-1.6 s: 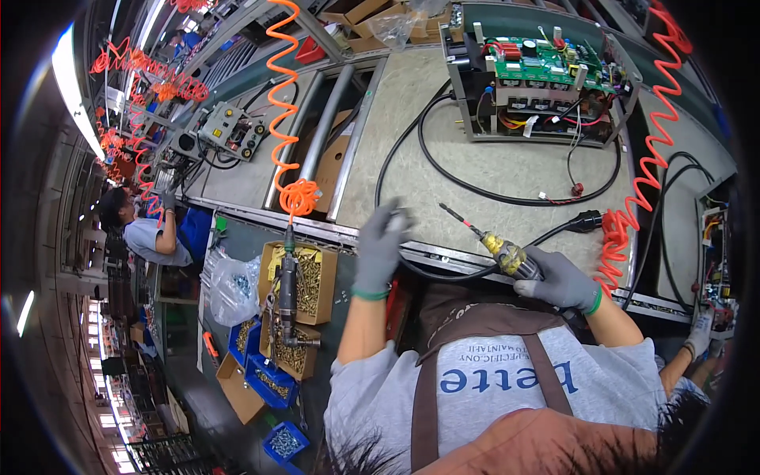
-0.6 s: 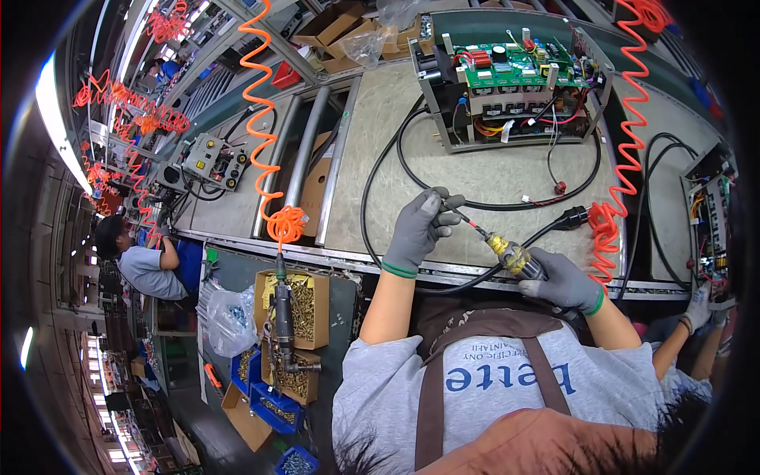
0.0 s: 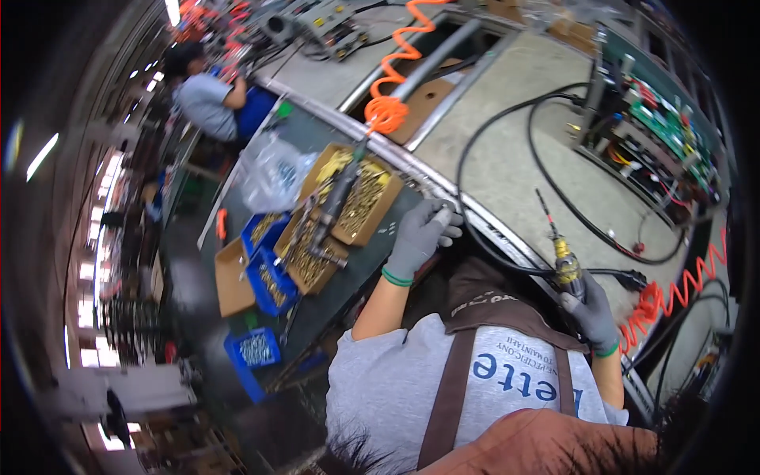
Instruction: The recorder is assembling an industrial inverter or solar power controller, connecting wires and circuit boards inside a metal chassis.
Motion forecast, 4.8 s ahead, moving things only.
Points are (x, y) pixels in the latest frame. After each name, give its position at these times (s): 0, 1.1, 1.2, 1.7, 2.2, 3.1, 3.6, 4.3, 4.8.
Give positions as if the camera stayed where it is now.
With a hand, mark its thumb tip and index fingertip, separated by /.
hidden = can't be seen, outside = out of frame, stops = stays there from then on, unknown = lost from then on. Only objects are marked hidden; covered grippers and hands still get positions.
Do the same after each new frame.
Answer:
yellow-taped pneumatic screwdriver: (568, 271) (564, 268) (565, 268) (589, 239) (566, 273) (590, 282) (585, 270) (604, 255) (603, 251)
left hand: (444, 209)/(449, 204) (367, 204)/(366, 201) (368, 203)/(367, 199) (363, 198)/(359, 196) (358, 195)/(347, 194) (565, 175)/(568, 169) (575, 165)/(579, 157) (589, 147)/(584, 145) (592, 153)/(588, 153)
right hand: (562, 300)/(565, 277) (561, 295)/(562, 280) (562, 294)/(562, 279) (586, 266)/(595, 253) (563, 303)/(569, 281) (581, 313)/(590, 295) (577, 294)/(579, 280) (598, 271)/(591, 273) (596, 271)/(589, 271)

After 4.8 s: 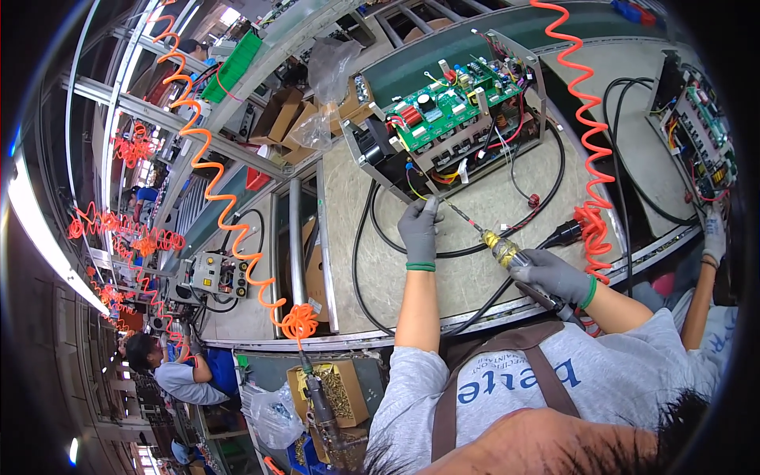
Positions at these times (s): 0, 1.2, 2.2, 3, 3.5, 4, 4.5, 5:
yellow-taped pneumatic screwdriver: (507, 254) (485, 232) (451, 243) (439, 238) (462, 282) (517, 222) (511, 233) (511, 233)
left hand: (433, 198)/(433, 198) (433, 197)/(430, 199) (434, 206)/(432, 197) (435, 207)/(431, 191) (437, 209)/(431, 191) (416, 194)/(393, 186) (406, 184)/(394, 180) (448, 183)/(445, 174)
right hand: (516, 275)/(514, 276) (486, 251)/(487, 266) (461, 268)/(468, 273) (457, 266)/(463, 270) (489, 284)/(497, 283) (552, 208)/(537, 193) (471, 186)/(468, 170) (459, 178)/(457, 171)

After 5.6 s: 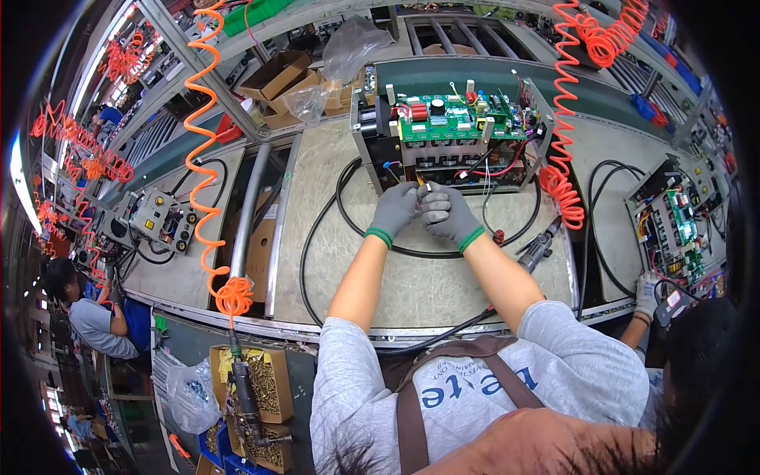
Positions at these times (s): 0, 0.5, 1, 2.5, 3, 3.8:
right hand: (430, 181)/(430, 185) (430, 198)/(433, 182) (425, 186)/(418, 198) (437, 187)/(445, 188) stops

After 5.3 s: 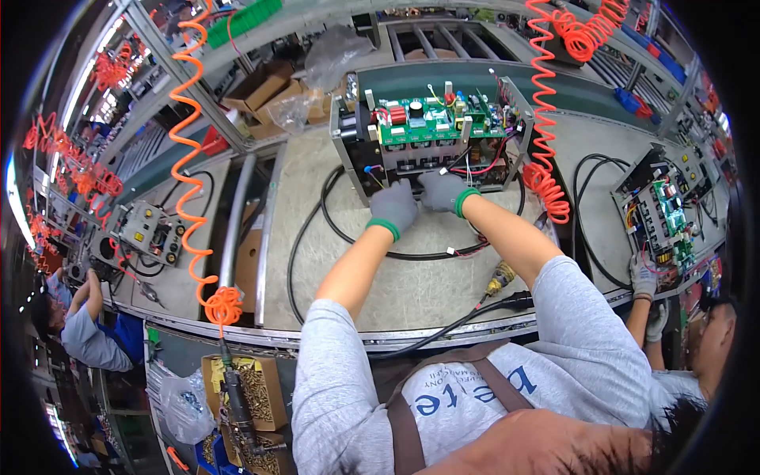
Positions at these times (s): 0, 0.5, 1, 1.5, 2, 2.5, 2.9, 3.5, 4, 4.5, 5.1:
yellow and red wires with white connector: hidden (400, 201) (401, 196) (409, 191) (406, 188) (407, 188) (404, 197) (408, 182) stops
left hand: (409, 199)/(404, 192) (412, 206)/(392, 191) (402, 202)/(407, 204) (404, 199)/(409, 200) (408, 194)/(411, 195) (404, 191)/(409, 195) (405, 208)/(412, 210) (405, 194)/(402, 188) stops
right hand: (425, 199)/(429, 192) (426, 200)/(423, 178) (424, 203)/(417, 183) (425, 190)/(420, 190) (426, 198)/(426, 194) (421, 206)/(417, 186) (413, 201)/(410, 203) (424, 189)/(425, 187) (421, 188)/(423, 184) (422, 185)/(429, 188) (421, 185)/(428, 189)

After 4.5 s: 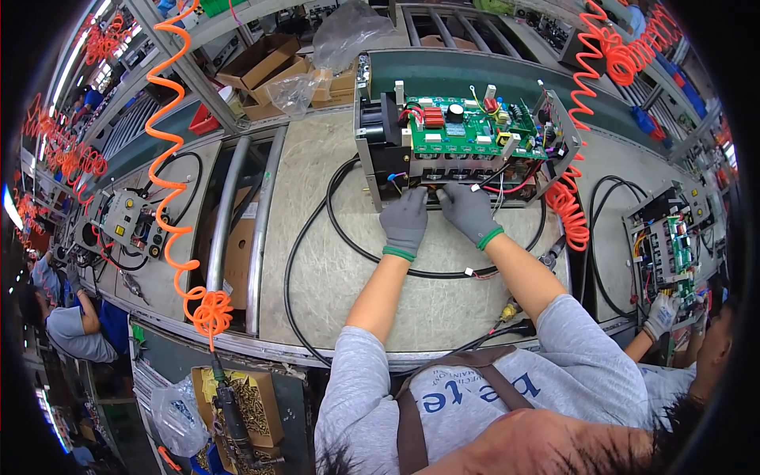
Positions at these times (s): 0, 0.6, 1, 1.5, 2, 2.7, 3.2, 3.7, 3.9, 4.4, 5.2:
yellow-taped pneumatic screwdriver: (513, 309) (513, 309) (513, 309) (513, 309) (513, 309) (513, 309) (513, 309) (513, 309) (513, 309) (488, 285) (472, 268)
inverter chassis with green circuit board: (465, 140) (465, 140) (465, 140) (465, 140) (465, 140) (465, 140) (465, 140) (440, 151) (400, 155) stops
left hand: (424, 196)/(422, 191) (421, 197)/(420, 190) (421, 199)/(419, 191) (420, 215)/(416, 195) (424, 213)/(418, 196) (426, 216)/(416, 194) (373, 211)/(349, 185) (375, 178)/(335, 163) (412, 222)/(391, 196) (398, 267)/(399, 256) (249, 430)/(228, 427)
right hand: (440, 192)/(447, 195) (440, 192)/(445, 196) (438, 193)/(443, 196) (444, 204)/(446, 201) (439, 211)/(439, 204) (447, 202)/(435, 189) (542, 194)/(547, 179) (522, 217)/(519, 205) (521, 256)/(514, 237) (491, 287)/(483, 269) (455, 307)/(441, 297)

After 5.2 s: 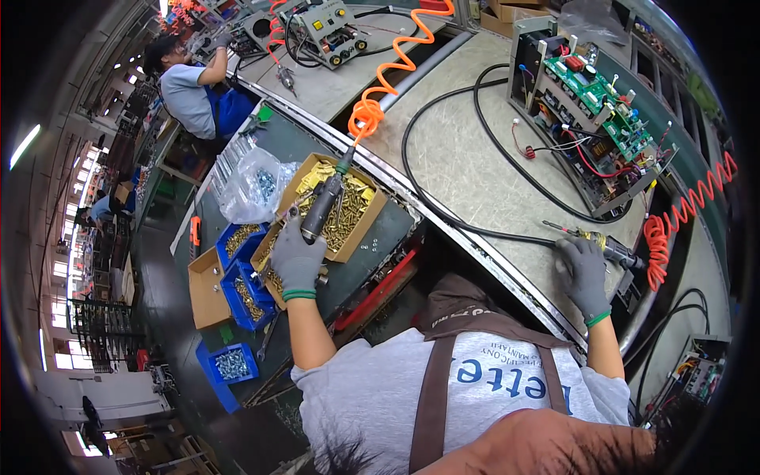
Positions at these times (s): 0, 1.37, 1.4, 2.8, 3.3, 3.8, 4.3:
black pneumatic ratchet wrench: (321, 209) (503, 256) (506, 258) (555, 211) stops
left hand: (317, 233)/(299, 218) (552, 233)/(554, 239) (552, 231)/(554, 237) (568, 229)/(558, 187) (569, 227)/(557, 184) (562, 230)/(559, 194) (565, 228)/(562, 191)
right hand: (565, 262)/(564, 243) (501, 274)/(498, 252) (513, 272)/(514, 248) (602, 213)/(611, 196) (600, 214)/(608, 197) (601, 212)/(608, 191) (600, 217)/(607, 198)

